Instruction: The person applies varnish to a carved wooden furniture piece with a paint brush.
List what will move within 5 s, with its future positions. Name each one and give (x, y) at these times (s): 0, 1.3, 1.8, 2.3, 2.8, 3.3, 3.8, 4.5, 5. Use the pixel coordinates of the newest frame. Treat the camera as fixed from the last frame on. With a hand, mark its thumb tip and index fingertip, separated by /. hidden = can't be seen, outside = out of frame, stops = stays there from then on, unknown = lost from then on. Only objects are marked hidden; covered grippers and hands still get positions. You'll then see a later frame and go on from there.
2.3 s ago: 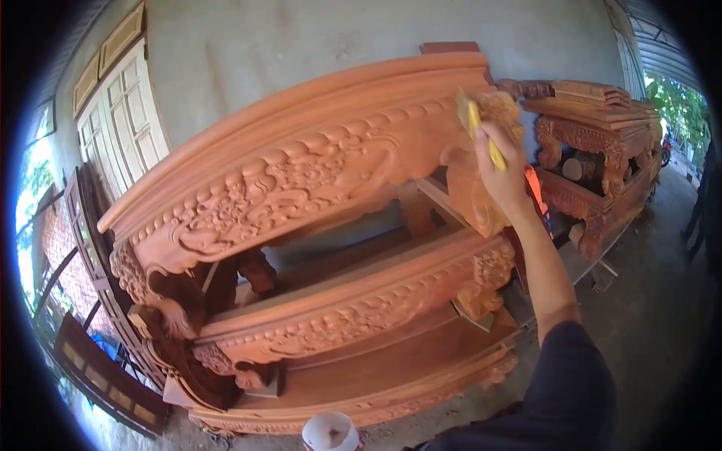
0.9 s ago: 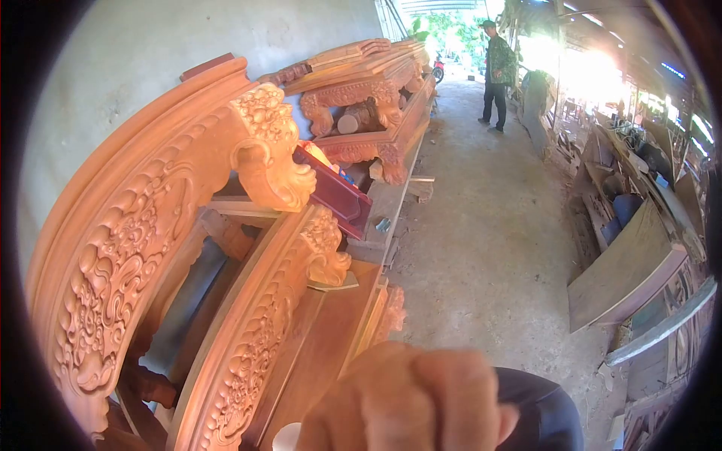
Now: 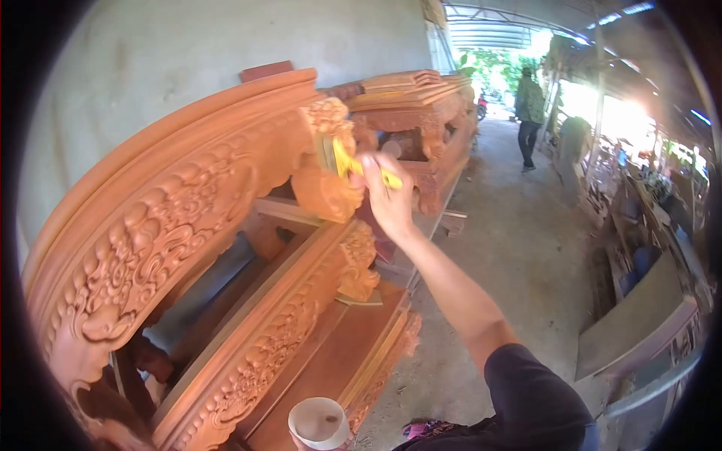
yellow-handled paint brush: (350, 163) (381, 166) (506, 320) (450, 267) (442, 271) (327, 141) (312, 142) (308, 136) (317, 169)
white plastic varnish cup: (318, 425) (315, 413) (351, 364) (385, 302) (412, 308) (343, 350) (291, 433) (300, 440) (325, 399)
left hand: (340, 435)/(303, 428) (344, 403)/(331, 389) (352, 367)/(357, 357) (356, 296)/(383, 289) (385, 295)/(410, 291) (309, 352)/(344, 336) (273, 440)/(279, 421) (315, 442)/(302, 423) (313, 406)/(309, 389)
right hand: (365, 161)/(360, 167) (386, 153)/(382, 151) (501, 305)/(503, 310) (472, 244)/(464, 259) (472, 244)/(460, 256) (321, 148)/(322, 147) (298, 146)/(295, 146) (286, 137)/(286, 147) (328, 165)/(322, 166)

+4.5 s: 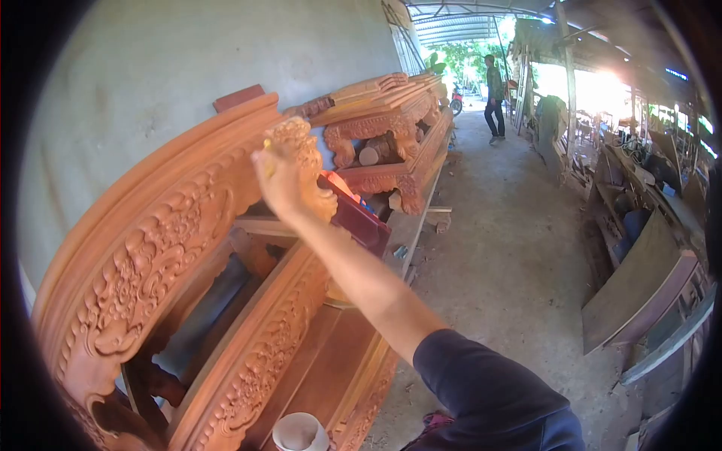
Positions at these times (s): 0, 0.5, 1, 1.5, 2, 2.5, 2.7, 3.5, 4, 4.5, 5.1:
yellow-handled paint brush: (269, 156) (282, 183) (253, 164) (348, 193) (341, 189) (298, 233) (284, 173) (158, 301) (180, 245) (182, 220) (242, 133)
white plastic varnish cup: (300, 434) (321, 394) (324, 374) (323, 378) (337, 359) (336, 375) (316, 402) outside outside outside outside
left hand: (313, 434)/(301, 419) (309, 400)/(305, 386) (306, 386)/(318, 367) (321, 374)/(319, 362) (340, 360)/(328, 352) (342, 379)/(323, 372) (329, 404)/(306, 396) outside outside outside outside
right hand: (250, 160)/(252, 168) (291, 178)/(286, 180) (265, 158)/(259, 161) (358, 176)/(353, 180) (354, 184)/(353, 184) (306, 234)/(306, 232) (282, 183)/(281, 181) (168, 322)/(164, 318) (175, 259)/(177, 258) (172, 230)/(175, 225) (240, 115)/(242, 119)

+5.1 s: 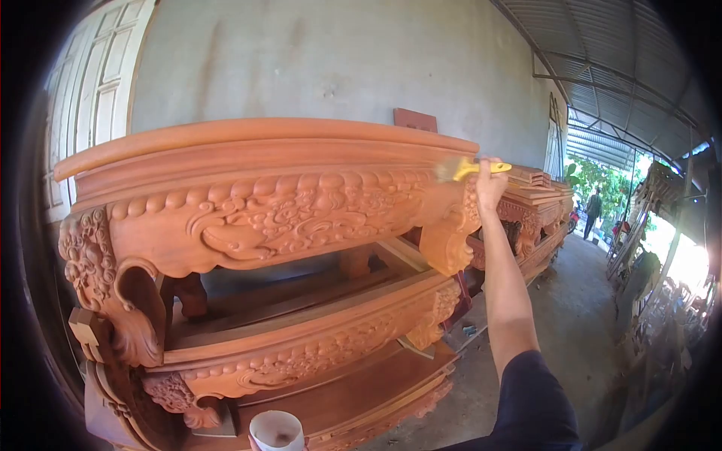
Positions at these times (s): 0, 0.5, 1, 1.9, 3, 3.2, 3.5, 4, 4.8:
yellow-handled paint brush: (468, 168) (372, 165) (483, 162) (133, 193) (159, 310) (232, 294) (74, 273) (77, 278) (39, 244)
white plastic varnish cup: (276, 433) (311, 417) (323, 421) outside outside outside outside outside outside
left hand: (272, 441)/(268, 426) (335, 434)/(299, 416) (309, 428)/(321, 412) outside outside outside outside outside outside
right hand: (476, 154)/(472, 157) (396, 161)/(387, 158) (478, 161)/(482, 164) (139, 157)/(149, 165) (177, 332)/(174, 328) (237, 302)/(240, 297) (88, 315)/(83, 305) (82, 291)/(81, 281) (38, 240)/(43, 243)

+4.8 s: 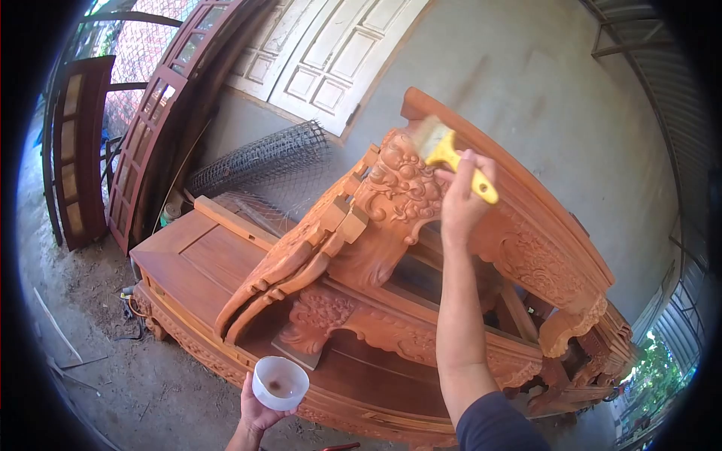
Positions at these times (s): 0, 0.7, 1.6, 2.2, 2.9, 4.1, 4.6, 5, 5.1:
yellow-handled paint brush: (449, 156) (425, 195) (494, 190) (404, 244) (379, 305) (453, 335) (513, 354) (507, 356) (517, 359)
white plastic varnish cup: (280, 383) (278, 375) (293, 371) (277, 384) (281, 383) (298, 387) (352, 384) (422, 377) (426, 378)
left hand: (246, 371)/(282, 368) (245, 362)/(281, 361) (260, 357)/(298, 357) (243, 372)/(278, 370) (251, 369)/(283, 370) (276, 371)/(309, 380) (336, 370)/(361, 380) (415, 364)/(428, 374) (420, 364)/(431, 375)
right hand: (462, 157)/(457, 161) (411, 225)/(410, 214) (489, 183)/(492, 186) (405, 266)/(407, 261) (377, 321)/(378, 315) (439, 339)/(440, 338) (515, 355)/(510, 354) (506, 363)/(504, 360) (522, 364)/(518, 361)

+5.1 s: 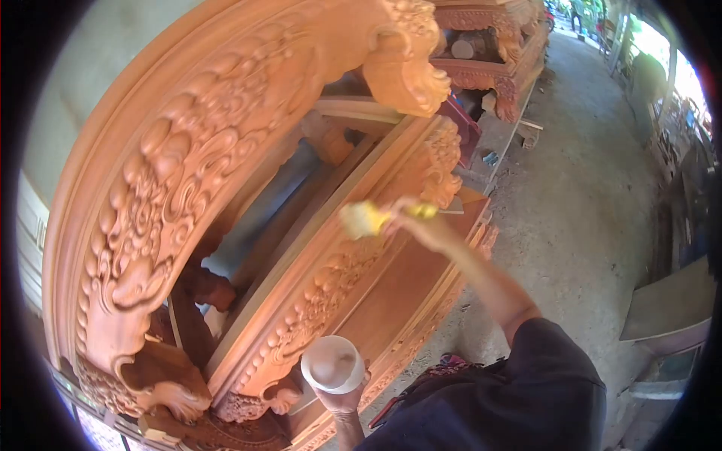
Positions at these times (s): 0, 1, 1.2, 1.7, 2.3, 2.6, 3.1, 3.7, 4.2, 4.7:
yellow-handled paint brush: (381, 216) (384, 231) (316, 331) (349, 321) (373, 280) (448, 166) (478, 177) (533, 126) (610, 181) (590, 109)
white plastic varnish cup: (333, 365) (315, 408) (310, 431) (302, 447) (330, 397) (371, 343) (451, 254) (518, 148) (558, 112) (564, 90)
left hand: (306, 373)/(335, 350) (292, 419)/(314, 393) (289, 440)/(309, 416) outside/(302, 433) (308, 398)/(334, 378) (345, 349)/(376, 325) (471, 262)/(443, 235) (537, 154)/(525, 137) (561, 109)/(562, 111) (564, 84)/(568, 90)
right hand: (396, 214)/(387, 215) (377, 245)/(376, 245) (311, 353)/(311, 353) (351, 339)/(350, 339) (376, 298)/(377, 295) (447, 177)/(448, 175) (482, 166)/(479, 167) (533, 121)/(531, 125) (611, 173)/(612, 177) (593, 127)/(593, 130)

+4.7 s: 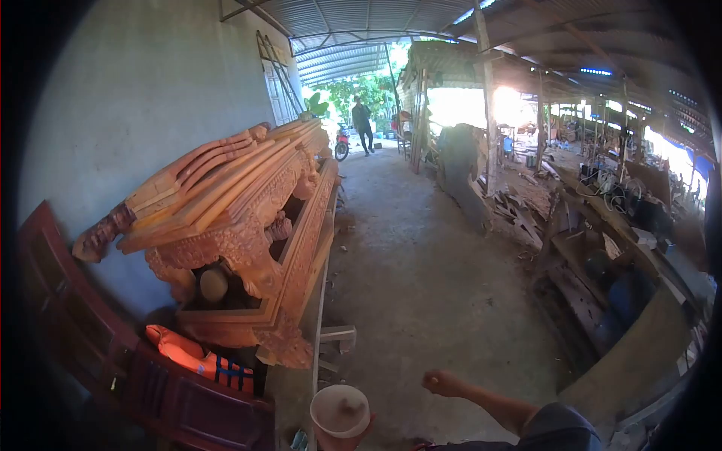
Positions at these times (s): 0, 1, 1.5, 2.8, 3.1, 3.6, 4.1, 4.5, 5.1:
yellow-handled paint brush: (407, 403) (269, 214) (276, 169) (234, 151) (208, 176) (203, 186) (258, 163) (268, 180) (266, 188)
white plastic varnish cup: (340, 412) (304, 294) (279, 305) (282, 305) (277, 311) (279, 324) (279, 293) (284, 284) (294, 266)
left hand: (334, 408)/(350, 392) (286, 295)/(299, 285) (268, 297)/(270, 296) (280, 298)/(269, 308) (283, 309)/(269, 314) (269, 328)/(265, 325) (276, 294)/(277, 291) (270, 294)/(277, 278) (281, 269)/(289, 262)
right hand: (422, 385)/(424, 383) (272, 214)/(270, 214) (279, 164)/(278, 164) (230, 156)/(232, 154) (206, 178)/(207, 179) (196, 174)/(199, 180) (256, 166)/(255, 167) (271, 175)/(269, 179) (275, 202)/(274, 195)

